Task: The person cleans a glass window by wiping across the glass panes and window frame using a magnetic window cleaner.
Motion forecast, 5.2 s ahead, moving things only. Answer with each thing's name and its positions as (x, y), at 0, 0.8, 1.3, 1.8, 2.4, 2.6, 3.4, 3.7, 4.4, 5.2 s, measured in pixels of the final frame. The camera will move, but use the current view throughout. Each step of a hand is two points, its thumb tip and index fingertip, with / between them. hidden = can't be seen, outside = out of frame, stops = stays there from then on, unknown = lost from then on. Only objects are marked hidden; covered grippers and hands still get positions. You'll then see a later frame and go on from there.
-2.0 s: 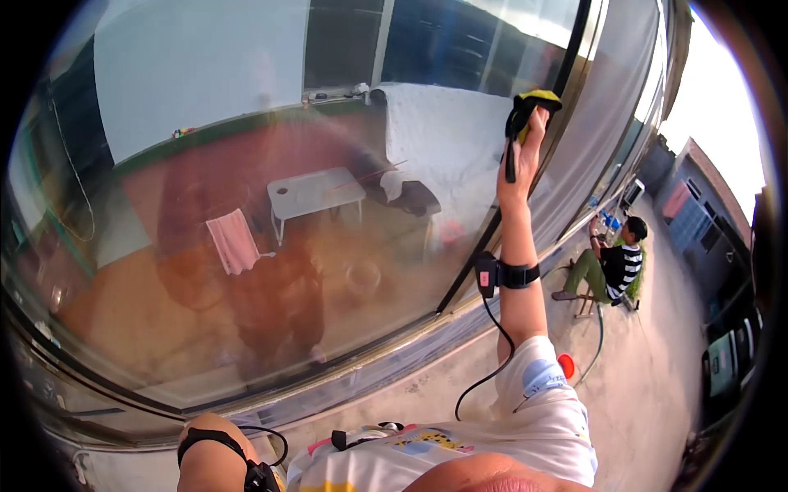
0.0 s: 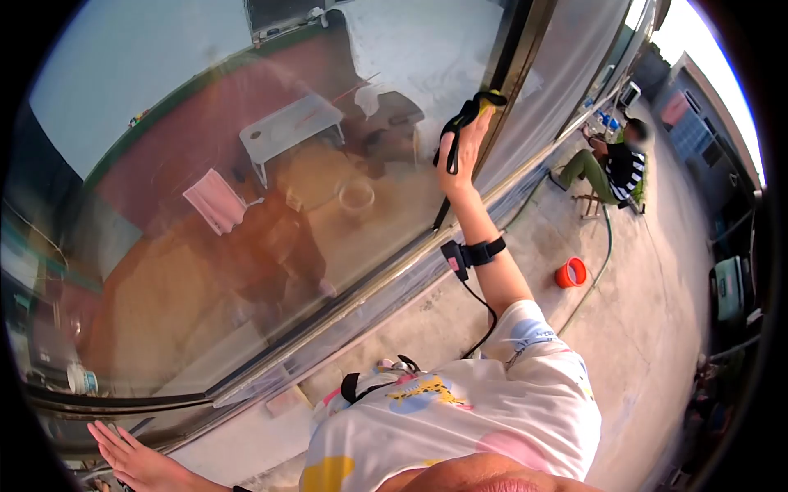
yellow and black cleaning cloth: (474, 113) (378, 233) (339, 284) (246, 343) (157, 398) (171, 390) (162, 387) (201, 393) (346, 299) (312, 318)

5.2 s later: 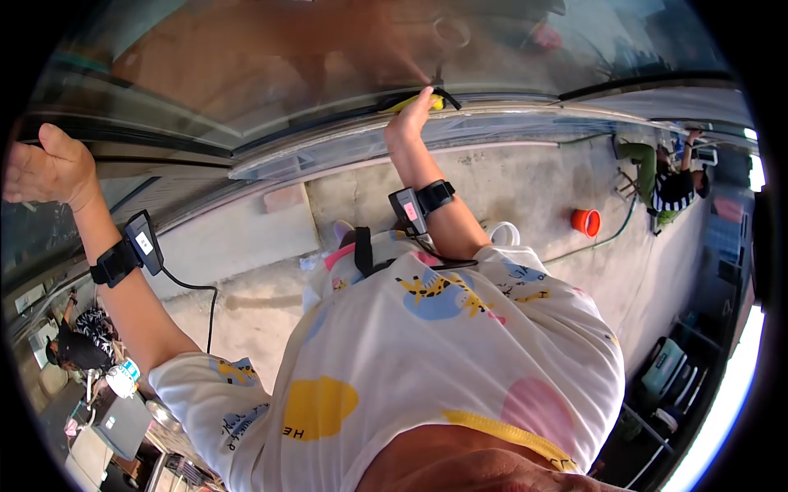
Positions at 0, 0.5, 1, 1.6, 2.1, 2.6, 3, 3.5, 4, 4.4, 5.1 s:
yellow and black cleaning cloth: (425, 102) (384, 92) (302, 113) (589, 81) (624, 87) (508, 93) (607, 72) (609, 88) (477, 100) (552, 102) (386, 114)
right hand: (430, 89)/(427, 92) (431, 77)/(390, 68) (352, 77)/(314, 74) (612, 88)/(596, 73) (615, 84)/(624, 83) (508, 89)/(514, 90) (593, 65)/(607, 70) (600, 79)/(610, 80) (466, 97)/(481, 98) (549, 96)/(544, 95) (385, 107)/(399, 104)

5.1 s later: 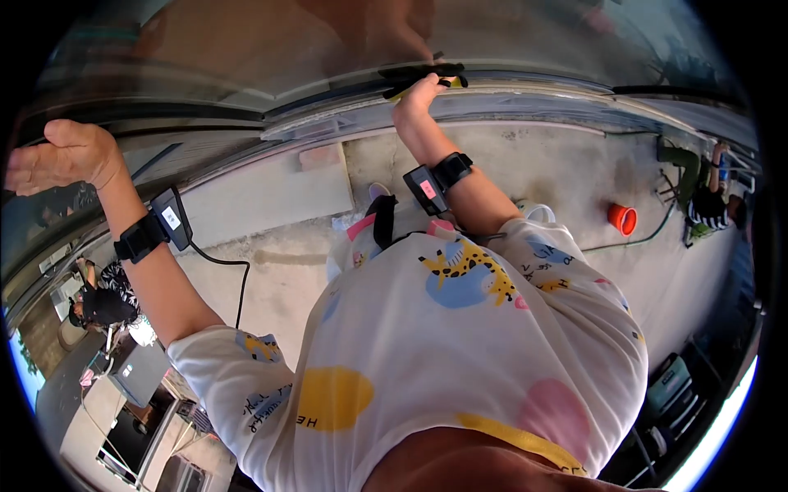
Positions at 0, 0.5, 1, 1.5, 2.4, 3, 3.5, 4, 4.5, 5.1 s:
yellow and black cleaning cloth: (431, 84) (345, 108) (256, 147) (131, 165) hidden (226, 121) (108, 93) hidden hidden hidden

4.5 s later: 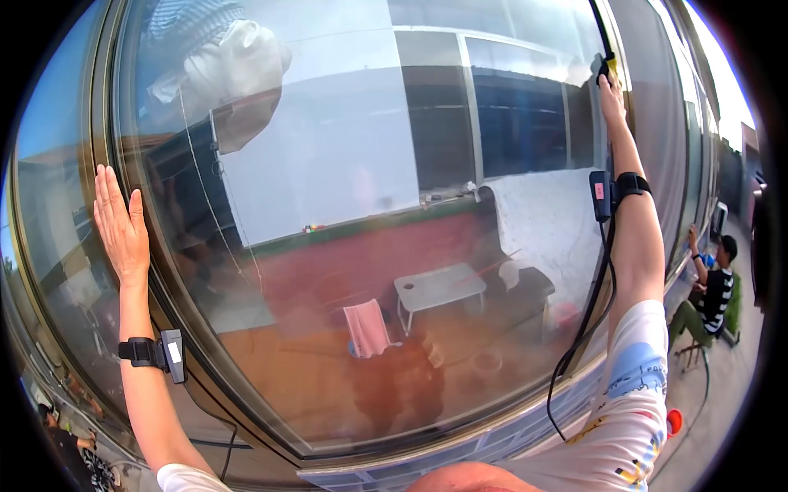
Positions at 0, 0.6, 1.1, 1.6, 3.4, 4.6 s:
yellow and black cleaning cloth: (608, 69) outside (132, 79) hidden hidden (587, 195)
right hand: (595, 66)/(602, 56) outside (137, 85)/(130, 66) outside outside (572, 207)/(583, 183)

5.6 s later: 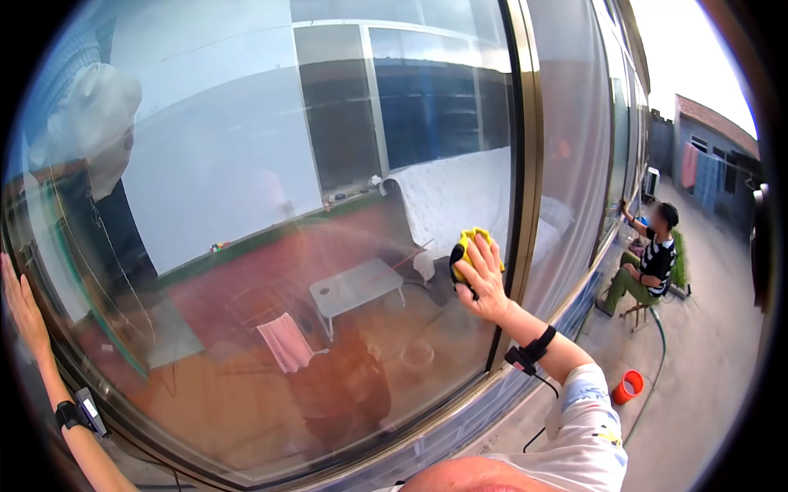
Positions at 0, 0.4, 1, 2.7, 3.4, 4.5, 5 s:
yellow and black cleaning cloth: (475, 256) outside (312, 419) hidden (221, 446) hidden (202, 446)
right hand: (460, 285)/(455, 262) outside (332, 423)/(318, 431) unknown

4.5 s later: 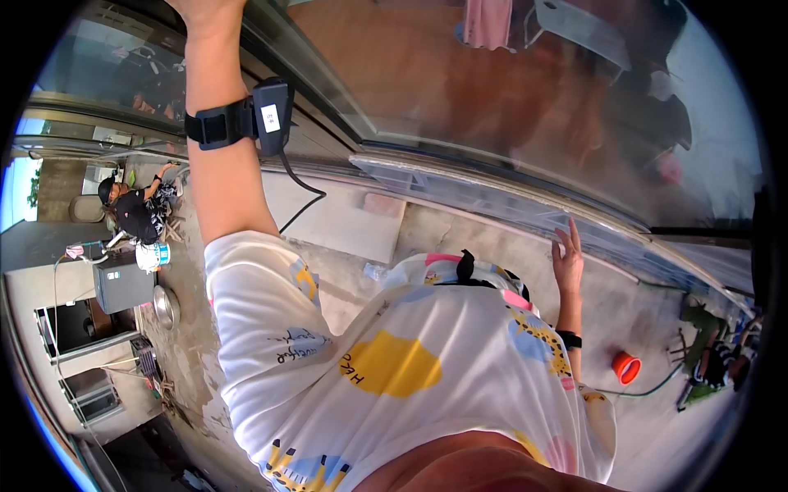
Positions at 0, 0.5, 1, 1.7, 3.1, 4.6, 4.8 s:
yellow and black cleaning cloth: hidden (350, 86) (368, 25) (399, 133) (502, 157) (649, 212) (627, 211)
right hand: (557, 243)/(559, 230) (541, 249)/(542, 237) (539, 259)/(541, 247) (539, 291)/(543, 282) (531, 234)/(530, 225) (624, 224)/(628, 218) (623, 211)/(624, 213)

